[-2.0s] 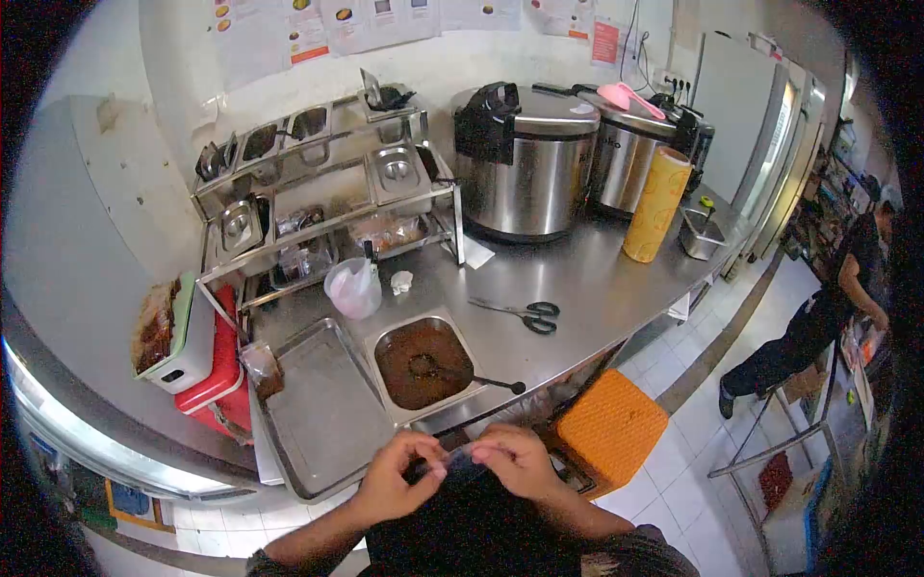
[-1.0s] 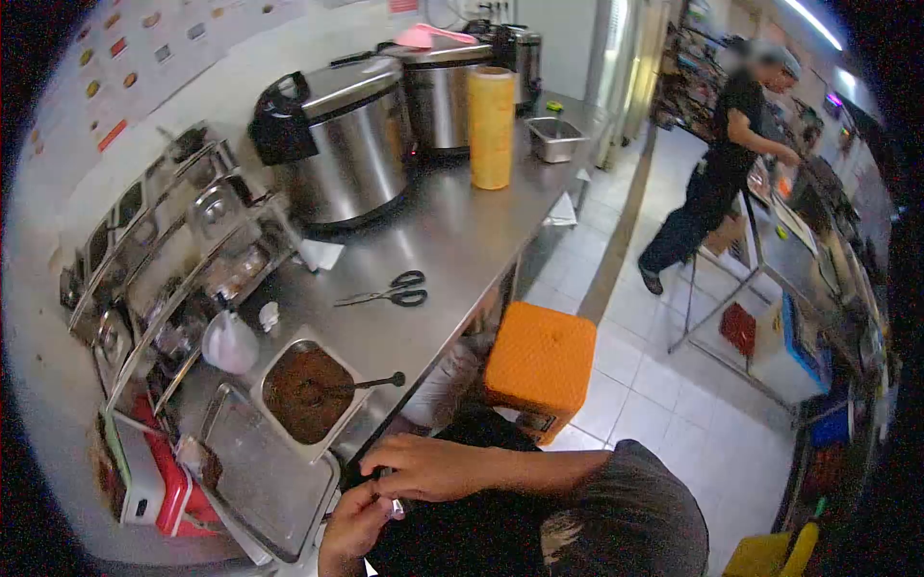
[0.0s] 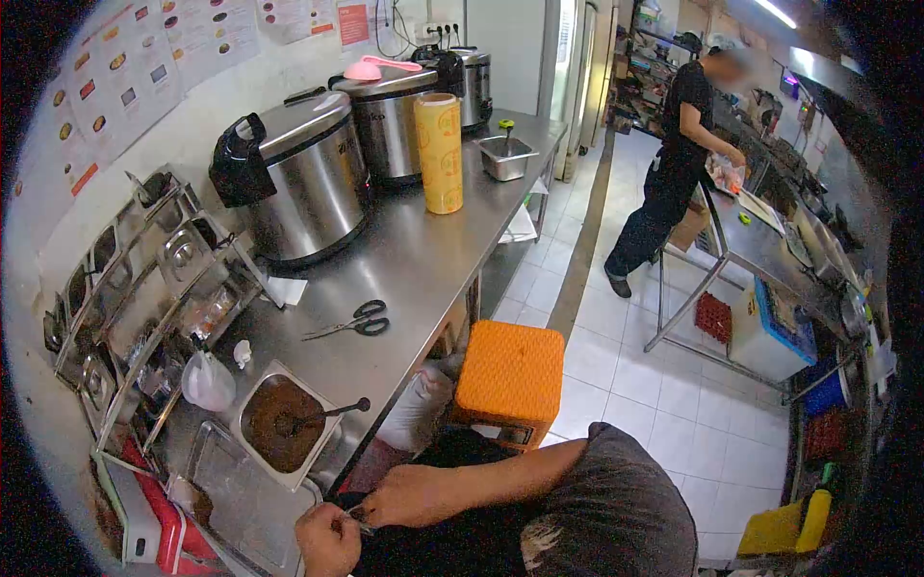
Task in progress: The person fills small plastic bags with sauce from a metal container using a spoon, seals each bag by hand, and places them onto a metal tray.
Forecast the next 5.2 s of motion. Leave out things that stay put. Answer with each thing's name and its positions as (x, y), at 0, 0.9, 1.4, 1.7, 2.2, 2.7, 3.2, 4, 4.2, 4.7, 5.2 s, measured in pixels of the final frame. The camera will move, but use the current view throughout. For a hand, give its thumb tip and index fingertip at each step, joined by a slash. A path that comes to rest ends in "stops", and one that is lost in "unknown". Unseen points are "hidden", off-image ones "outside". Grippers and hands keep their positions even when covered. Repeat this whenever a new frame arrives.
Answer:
black long-handled spoon: (321, 415) (321, 415) (303, 400) (320, 419) (321, 402) (304, 360) (274, 364) (251, 393) (243, 404) (262, 402) (281, 376)
small clear plastic bag: (357, 519) (308, 517) (276, 515) (268, 509) (237, 471) (238, 435) (247, 416) (236, 417) (234, 419) (232, 423) (229, 437)
left hand: (344, 516)/(343, 519) (316, 512)/(285, 489) (299, 515)/(244, 480) (290, 508)/(255, 489) (268, 470)/(233, 453) (267, 433)/(238, 423) (280, 409)/(256, 397) (263, 405)/(248, 397) (260, 406)/(245, 399) (255, 411)/(239, 405) (246, 423)/(235, 414)
right hand: (396, 520)/(385, 514) (362, 528)/(348, 508) (325, 398)/(318, 397) (329, 402)/(325, 413) (358, 365)/(348, 376) (366, 329)/(348, 338) (341, 329)/(319, 340) (303, 390)/(291, 394) (292, 418)/(280, 411) (304, 402)/(294, 403) (337, 356)/(325, 362)

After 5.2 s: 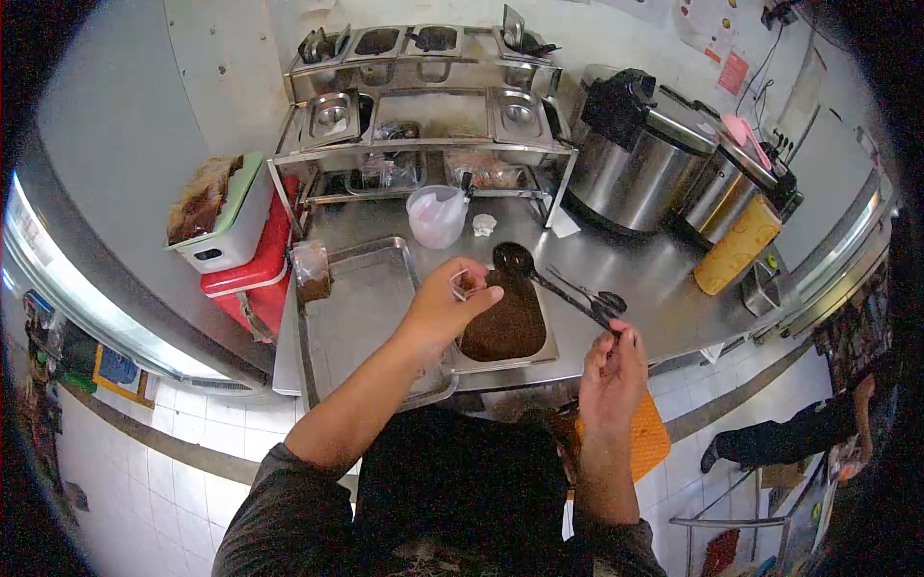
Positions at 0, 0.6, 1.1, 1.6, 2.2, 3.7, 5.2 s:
black long-handled spoon: (554, 290) (538, 344) stops
small clear plastic bag: (465, 287) (507, 383) (511, 396) (485, 389) (319, 273) stops
small clear plastic bag: hidden hidden hidden hidden hidden (515, 432) (464, 464)
left hand: (499, 295)/(489, 276) (488, 397)/(529, 332) (499, 393)/(500, 386) (466, 378)/(467, 370) (307, 256)/(304, 238) (493, 438)/(497, 433) (473, 454)/(471, 467)
right hand: (632, 330)/(617, 324) (519, 397)/(527, 373) (526, 396)/(529, 394) (510, 400)/(516, 380) (601, 389)/(603, 385) (513, 433)/(514, 407) (484, 462)/(477, 452)

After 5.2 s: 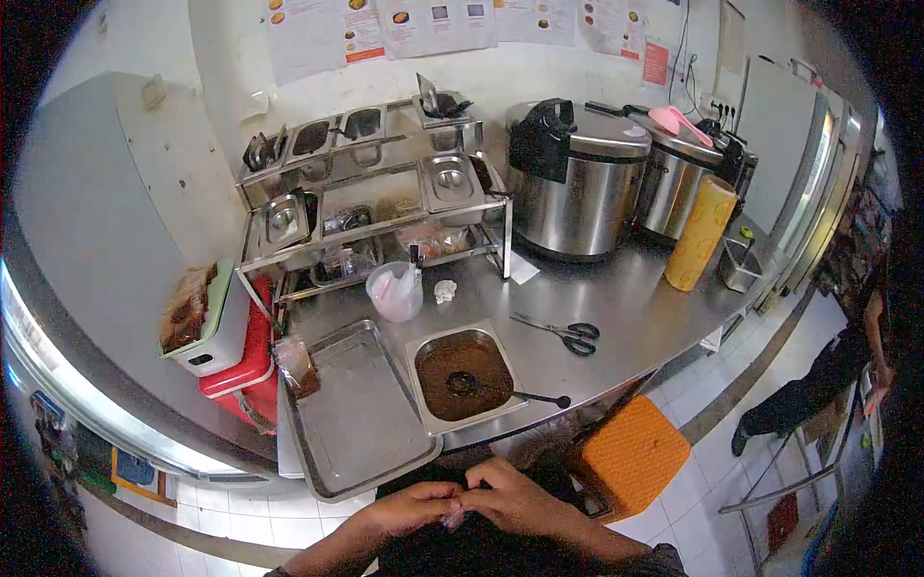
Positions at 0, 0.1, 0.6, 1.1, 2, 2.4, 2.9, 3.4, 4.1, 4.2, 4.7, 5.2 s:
black long-handled spoon: (508, 392) (508, 392) (508, 392) (508, 392) (508, 392) (497, 376) (496, 396) (522, 348) (513, 328) (509, 329) (500, 330) (486, 348)
small clear plastic bag: (455, 515) (450, 519) (457, 498) (455, 498) (405, 460) (404, 461) (385, 448) (405, 372) (445, 353) (443, 352) (438, 349) (429, 345)
left hand: (461, 504)/(463, 516) (460, 513)/(460, 520) (455, 496)/(450, 491) (471, 507)/(479, 471) (440, 473)/(423, 435) (437, 477)/(427, 446) (423, 468)/(403, 435) (448, 390)/(419, 354) (490, 364)/(472, 333) (486, 362)/(471, 330) (482, 356)/(462, 340) (472, 351)/(451, 335)
right hand: (473, 510)/(464, 502) (470, 519)/(460, 511) (473, 511)/(465, 500) (476, 517)/(468, 503) (532, 431)/(543, 414) (523, 383)/(520, 377) (550, 386)/(539, 389) (596, 356)/(580, 354) (606, 342)/(589, 338) (602, 344)/(585, 340) (578, 364)/(566, 356) (551, 384)/(538, 376)

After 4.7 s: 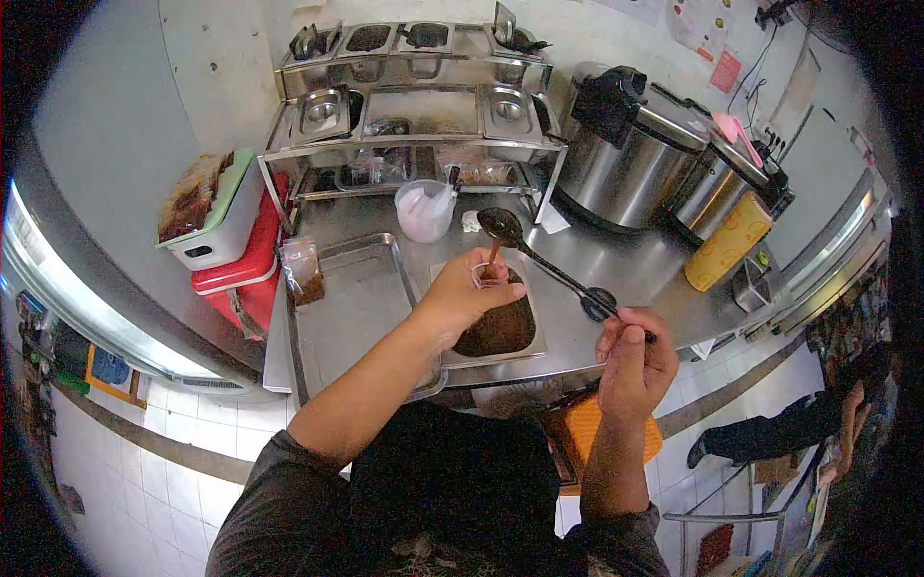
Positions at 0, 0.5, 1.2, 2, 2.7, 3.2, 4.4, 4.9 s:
black long-handled spoon: (554, 271) (536, 286) (542, 293) (526, 334) stops
small clear plastic bag: (489, 276) (479, 269) (447, 292) (491, 375) (448, 386) (305, 291) stops
small clear plastic bag: hidden hidden hidden hidden hidden hidden (412, 172) (454, 428)
left hand: (524, 294)/(504, 273) (512, 287)/(493, 266) (467, 305)/(470, 275) (472, 369)/(472, 364) (428, 383)/(427, 379) (292, 276)/(291, 273) (407, 168)/(395, 168) (455, 435)/(449, 405)
right hand: (632, 326)/(623, 314) (603, 339)/(594, 327) (611, 317)/(599, 313) (513, 360)/(515, 363) (456, 386)/(460, 371) (554, 373)/(563, 356) (564, 410)/(563, 401) (482, 425)/(484, 420)

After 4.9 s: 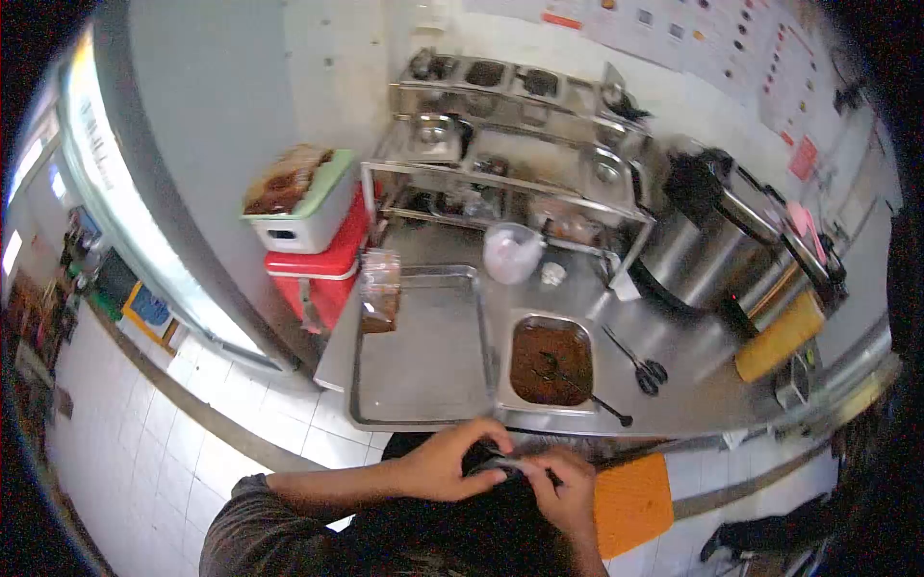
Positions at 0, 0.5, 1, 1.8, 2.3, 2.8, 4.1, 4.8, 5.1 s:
black long-handled spoon: (582, 391) (582, 391) (582, 391) (582, 391) (582, 391) (582, 391) (572, 387) (642, 347) (635, 344)
small clear plastic bag: (501, 464) (476, 484) (459, 494) (469, 476) (475, 463) (477, 459) (503, 363) (560, 335) (569, 336)
left hand: (501, 471)/(504, 442) (467, 493)/(466, 490) (455, 496)/(452, 502) (457, 476)/(452, 472) (489, 482)/(499, 450) (507, 485)/(511, 460) (523, 390)/(517, 355) (572, 363)/(561, 329) (600, 361)/(587, 332)
right hand: (526, 467)/(528, 463) (474, 479)/(473, 478) (473, 482)/(476, 478) (471, 493)/(466, 483) (485, 496)/(483, 476) (491, 481)/(497, 466) (633, 409)/(623, 403) (700, 388)/(689, 376) (693, 386)/(685, 372)

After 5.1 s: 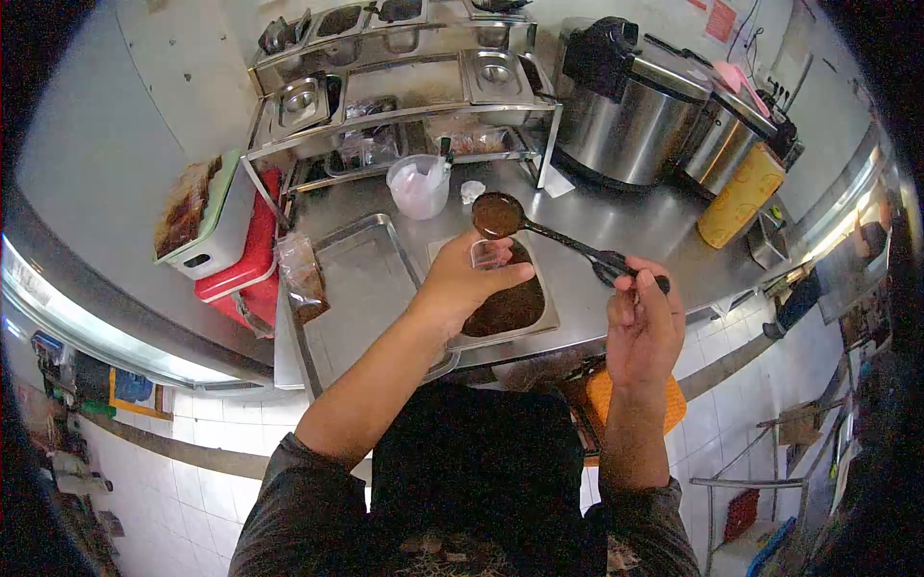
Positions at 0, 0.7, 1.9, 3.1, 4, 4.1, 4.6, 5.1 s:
black long-handled spoon: (566, 242) (528, 248) (536, 312) (527, 316) stops
small clear plastic bag: (489, 255) (475, 242) (455, 283) (475, 367) (346, 328) (317, 316) (295, 272) (295, 272)
left hand: (532, 273)/(510, 244) (516, 256)/(497, 240) (466, 293)/(470, 240) (462, 352)/(461, 344) (335, 319)/(336, 321) (310, 307)/(308, 304) (429, 182)/(419, 171) (387, 151)/(383, 156)
right hand: (650, 275)/(636, 261) (596, 305)/(590, 291) (568, 318)/(586, 289) (503, 352)/(504, 351) (508, 368)/(520, 340) (551, 361)/(563, 339) (637, 368)/(637, 366) (640, 369)/(640, 367)

